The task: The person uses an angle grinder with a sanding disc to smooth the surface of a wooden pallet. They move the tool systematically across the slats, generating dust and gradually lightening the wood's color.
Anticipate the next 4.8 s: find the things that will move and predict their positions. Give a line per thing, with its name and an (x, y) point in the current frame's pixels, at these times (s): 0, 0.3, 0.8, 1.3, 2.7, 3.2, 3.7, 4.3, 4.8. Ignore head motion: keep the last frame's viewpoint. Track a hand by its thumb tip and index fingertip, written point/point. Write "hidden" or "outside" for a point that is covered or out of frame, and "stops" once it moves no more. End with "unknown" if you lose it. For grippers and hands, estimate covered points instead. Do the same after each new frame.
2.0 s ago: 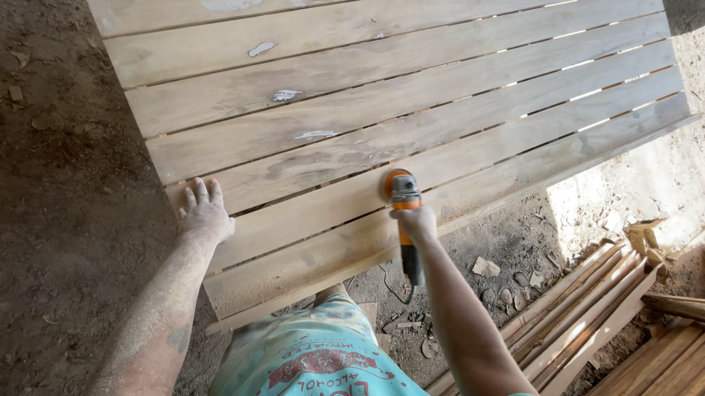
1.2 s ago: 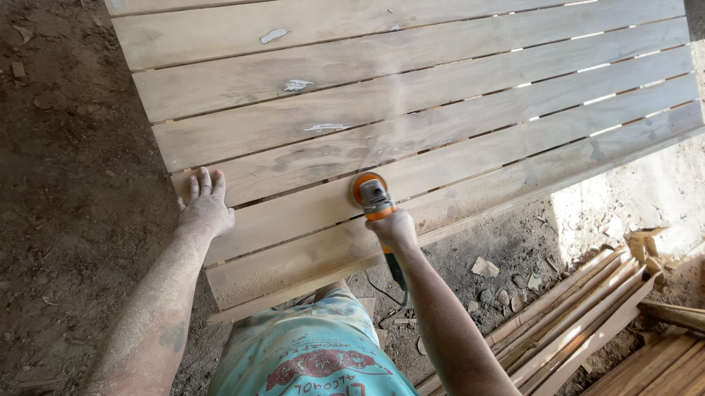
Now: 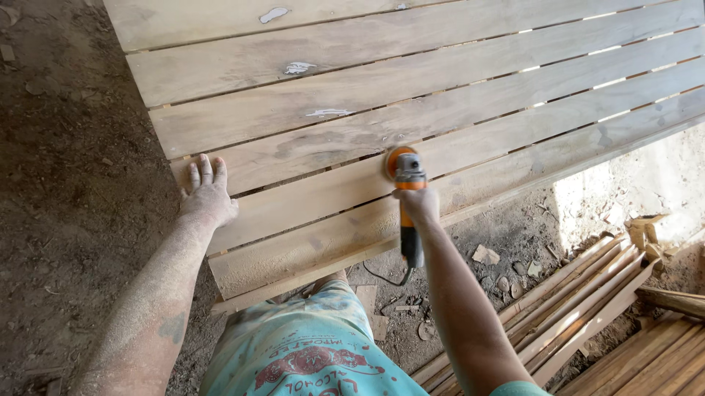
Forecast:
orange angle grinder with sanding disc: (410, 198) (345, 218) (463, 185) (510, 172) (538, 171) (432, 196) (534, 163) (486, 175) (458, 179)
left hand: (231, 200)/(217, 155) (233, 193)/(217, 149) (240, 196)/(214, 152) (251, 198)/(208, 158) (320, 195)/(283, 158) (336, 194)/(306, 152) (327, 186)/(297, 145) (327, 188)/(298, 146) (320, 188)/(301, 145)
right hand: (396, 195)/(409, 193) (337, 224)/(349, 217) (450, 183)/(458, 183) (499, 160)/(505, 164) (529, 167)/(536, 171) (426, 207)/(435, 203) (523, 161)/(531, 165) (476, 179)/(482, 178) (448, 183)/(454, 181)

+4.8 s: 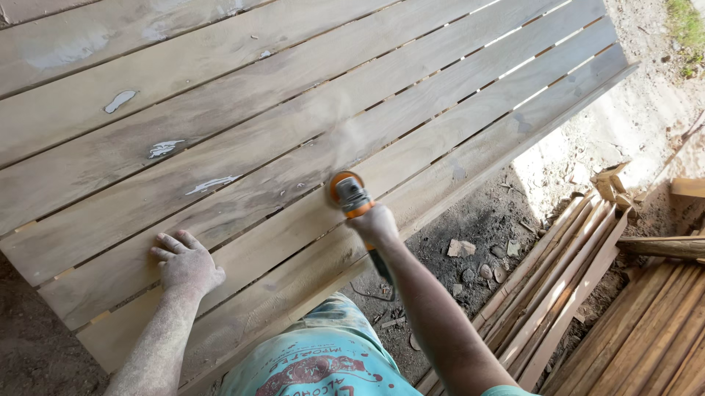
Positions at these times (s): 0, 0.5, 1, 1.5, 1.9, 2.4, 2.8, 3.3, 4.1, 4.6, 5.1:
orange angle grinder with sanding disc: (360, 218) (456, 148) (501, 126) (370, 214) (341, 229) (419, 191) (335, 224) (336, 229) (400, 182) (215, 292) (143, 370)
left hand: (212, 268)/(176, 230) (213, 266)/(171, 232) (213, 274)/(172, 244) (276, 255)/(256, 214) (339, 273)/(334, 232) (409, 218)/(417, 180) (332, 267)/(323, 222) (335, 283)/(325, 232) (400, 214)/(383, 186) (255, 336)/(194, 312) (193, 374)/(133, 376)
right hand: (349, 225)/(358, 219) (442, 146)/(451, 146) (491, 115)/(503, 118) (357, 218)/(366, 211) (336, 234)/(342, 237) (407, 188)/(411, 190) (332, 230)/(336, 229) (331, 236)/(340, 233) (385, 186)/(395, 184) (197, 308)/(211, 286) outside/(124, 378)

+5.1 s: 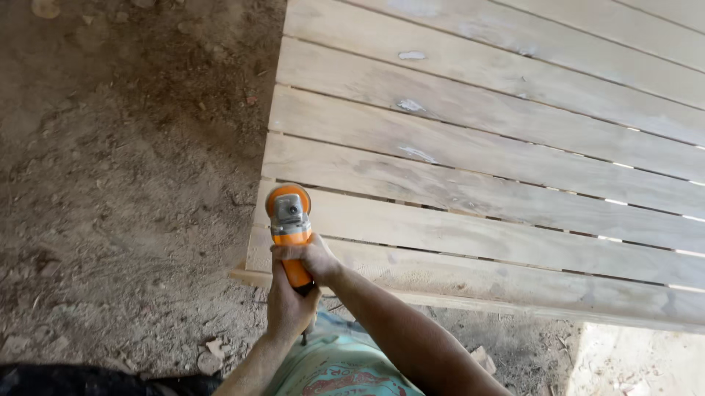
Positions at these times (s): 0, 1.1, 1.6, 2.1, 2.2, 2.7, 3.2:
orange angle grinder with sanding disc: (293, 246) (546, 287) (359, 283) (346, 323) (378, 324) (567, 319) (575, 333)
left hand: (316, 279)/(282, 244) (532, 331)/(521, 287) (377, 329)/(339, 292) (378, 359)/(329, 334) (403, 365)/(362, 335) (576, 369)/(549, 332) (578, 380)/(551, 343)
right hand: (275, 251)/(276, 240) (540, 284)/(532, 278) (345, 289)/(344, 279) (334, 331)/(332, 322) (365, 333)/(364, 323) (555, 317)/(553, 314) (566, 332)/(559, 332)

